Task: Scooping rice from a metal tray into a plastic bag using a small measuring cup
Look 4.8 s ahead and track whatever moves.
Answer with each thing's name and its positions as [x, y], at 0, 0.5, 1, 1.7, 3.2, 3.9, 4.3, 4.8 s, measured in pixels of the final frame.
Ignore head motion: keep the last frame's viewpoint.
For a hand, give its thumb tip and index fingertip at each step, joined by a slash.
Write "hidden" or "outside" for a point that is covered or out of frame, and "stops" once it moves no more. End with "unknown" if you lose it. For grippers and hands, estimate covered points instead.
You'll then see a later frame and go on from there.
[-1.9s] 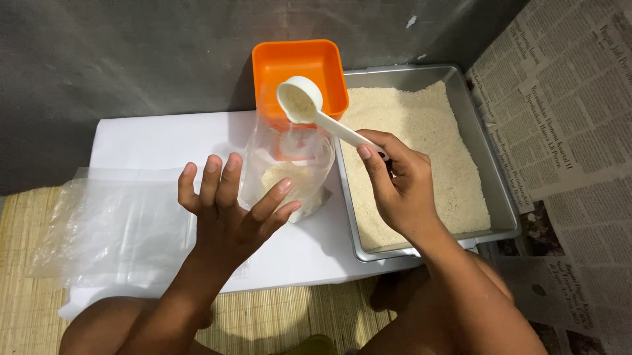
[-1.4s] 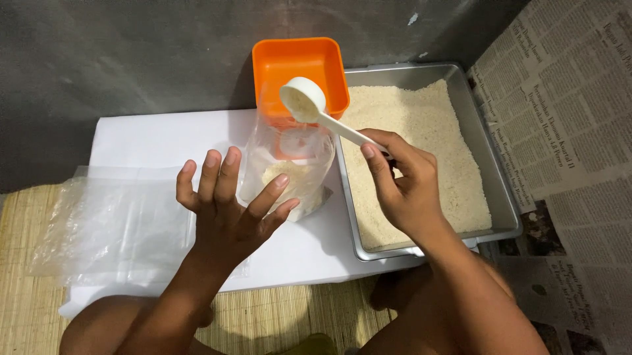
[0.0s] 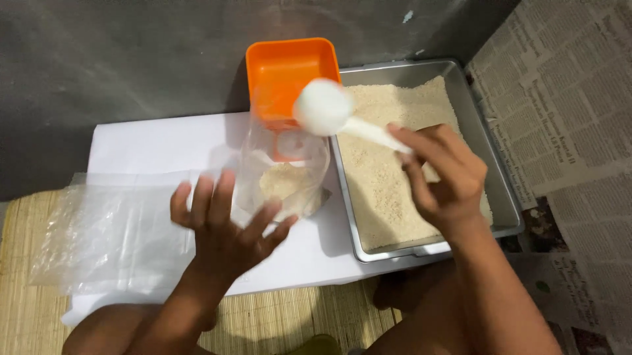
white plastic measuring scoop: [342, 119] [440, 117] [438, 121] [407, 127] [414, 105] [359, 93] [329, 108] [295, 138]
left hand: [297, 219]/[281, 198] [345, 259]/[363, 234] [339, 240]/[361, 208] [337, 242]/[359, 209] [338, 243]/[362, 213] [343, 272]/[351, 275] [340, 261]/[348, 259] [336, 256]/[345, 253]
right hand: [402, 146]/[396, 125] [456, 141]/[456, 141] [450, 143]/[452, 142] [438, 131]/[427, 147] [440, 126]/[432, 132] [400, 148]/[380, 142] [370, 165]/[355, 155] [343, 178]/[328, 163]

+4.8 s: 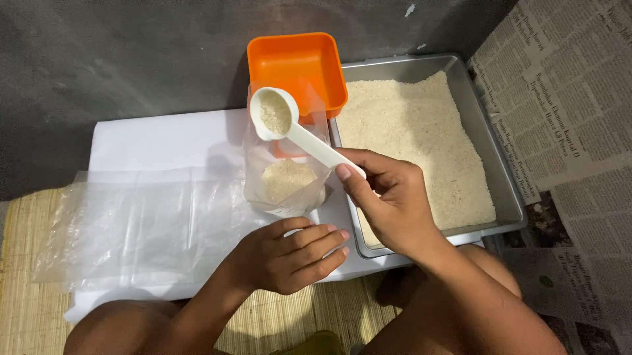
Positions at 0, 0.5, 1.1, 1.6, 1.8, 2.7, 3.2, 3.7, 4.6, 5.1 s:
white plastic measuring scoop: [293, 131] [285, 133] [289, 125] [294, 120] [293, 124] [407, 150] [387, 195] [384, 169] [374, 151] [367, 150]
left hand: [336, 251]/[344, 248] [333, 246]/[342, 239] [325, 239]/[333, 234] [320, 235]/[325, 231] [315, 231]/[321, 228] [328, 246]/[353, 218] [331, 249]/[366, 225] stops
right hand: [342, 172]/[327, 157] [331, 179]/[320, 159] [337, 176]/[328, 153] [345, 167]/[336, 146] [348, 170]/[336, 148] [454, 146]/[443, 143] [428, 175]/[419, 175] [419, 152]/[402, 149] [406, 135]/[391, 128] [396, 136]/[384, 126]

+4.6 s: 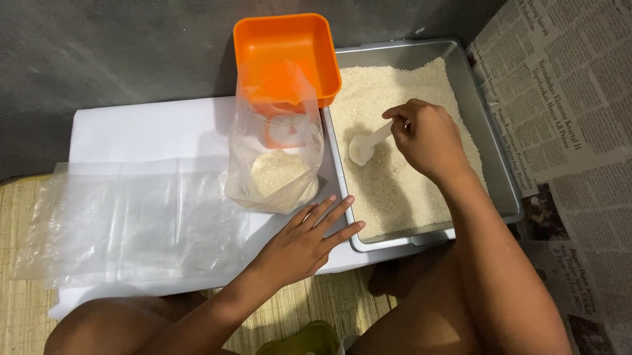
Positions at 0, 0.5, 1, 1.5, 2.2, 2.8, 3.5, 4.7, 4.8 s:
white plastic measuring scoop: [369, 142] [363, 142] [359, 138] [368, 126] [361, 119] [357, 120] [378, 111] [409, 51] [403, 43]
left hand: [325, 244]/[363, 221] [325, 244]/[362, 221] [326, 244]/[362, 221] [325, 244]/[362, 221] [325, 243]/[362, 221] [324, 243]/[361, 221] [324, 243]/[361, 221] [329, 252]/[359, 239] [330, 262]/[347, 257]
right hand: [403, 125]/[387, 118] [392, 127]/[380, 116] [388, 118]/[376, 104] [403, 109]/[392, 98] [401, 101]/[388, 96] [393, 104]/[380, 94] [412, 91]/[395, 96] [448, 78]/[433, 55] [441, 81]/[428, 50]

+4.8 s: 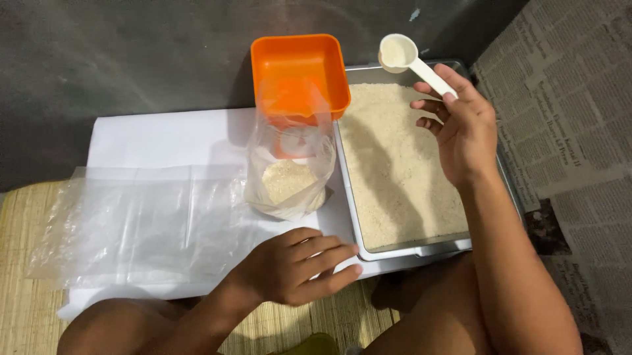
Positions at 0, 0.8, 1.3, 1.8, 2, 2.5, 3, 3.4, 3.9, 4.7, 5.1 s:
white plastic measuring scoop: [413, 62] [329, 108] [321, 114] [314, 119] [314, 119] [306, 117] [331, 91] [410, 90] [358, 123] [407, 112] [432, 111]
left hand: [340, 267]/[357, 261] [234, 190]/[245, 171] [250, 121]/[258, 123] [259, 112]/[251, 122] [262, 113]/[262, 122] [250, 108]/[245, 120] [239, 112]/[246, 114] [270, 255]/[259, 256] [347, 262]/[371, 251] [341, 251]/[367, 238] [340, 252]/[365, 229]
right hand: [448, 98]/[436, 69] [368, 160]/[361, 117] [359, 163]/[350, 125] [359, 167]/[342, 133] [362, 166]/[342, 135] [364, 167]/[338, 139] [383, 142]/[371, 125] [431, 113]/[425, 85] [383, 131]/[370, 116] [427, 124]/[421, 115] [452, 120]/[445, 112]

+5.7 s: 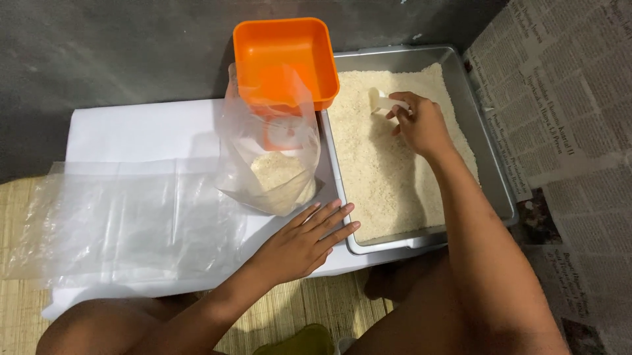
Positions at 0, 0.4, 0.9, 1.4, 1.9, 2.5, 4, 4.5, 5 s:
white plastic measuring scoop: [383, 102] [395, 82] [415, 65] [407, 69] [383, 53] [334, 87] [305, 108] [304, 109] [299, 113]
left hand: [328, 246]/[357, 222] [326, 245]/[357, 223] [321, 238]/[353, 220] [339, 248]/[355, 212] [218, 209]/[201, 154] [231, 188]/[234, 148] [236, 189]/[236, 150] stops
right hand: [398, 111]/[391, 99] [440, 74]/[414, 84] [446, 74]/[439, 70] [443, 79]/[429, 70] [425, 85]/[406, 66] [380, 134]/[363, 110] [354, 151]/[342, 117] [353, 150]/[341, 117] [349, 152]/[334, 119]

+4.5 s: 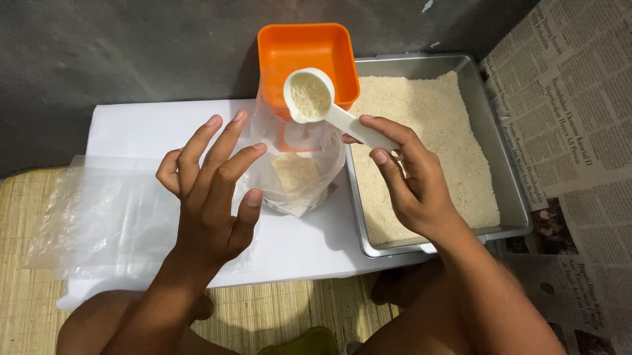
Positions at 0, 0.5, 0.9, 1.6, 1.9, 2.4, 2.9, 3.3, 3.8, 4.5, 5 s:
white plastic measuring scoop: [329, 110] [324, 114] [318, 121] [334, 116] [426, 90] [398, 213] [384, 176] [406, 128] [413, 120] [442, 85] [413, 55]
left hand: [261, 183]/[262, 147] [262, 182]/[262, 148] [261, 183]/[262, 149] [265, 189]/[263, 149] [268, 202]/[258, 152] [328, 297]/[337, 287] [337, 260]/[362, 232] [333, 249]/[364, 229] [334, 257]/[363, 228] [340, 263]/[368, 247] [279, 220]/[276, 234]
right hand: [374, 153]/[365, 120] [370, 155]/[358, 122] [370, 159]/[353, 130] [384, 147]/[366, 140] [450, 118]/[444, 95] [430, 206]/[412, 200] [406, 175]/[397, 162] [426, 142]/[428, 135] [428, 132]/[425, 132] [464, 94]/[446, 105] [439, 98]/[425, 94]

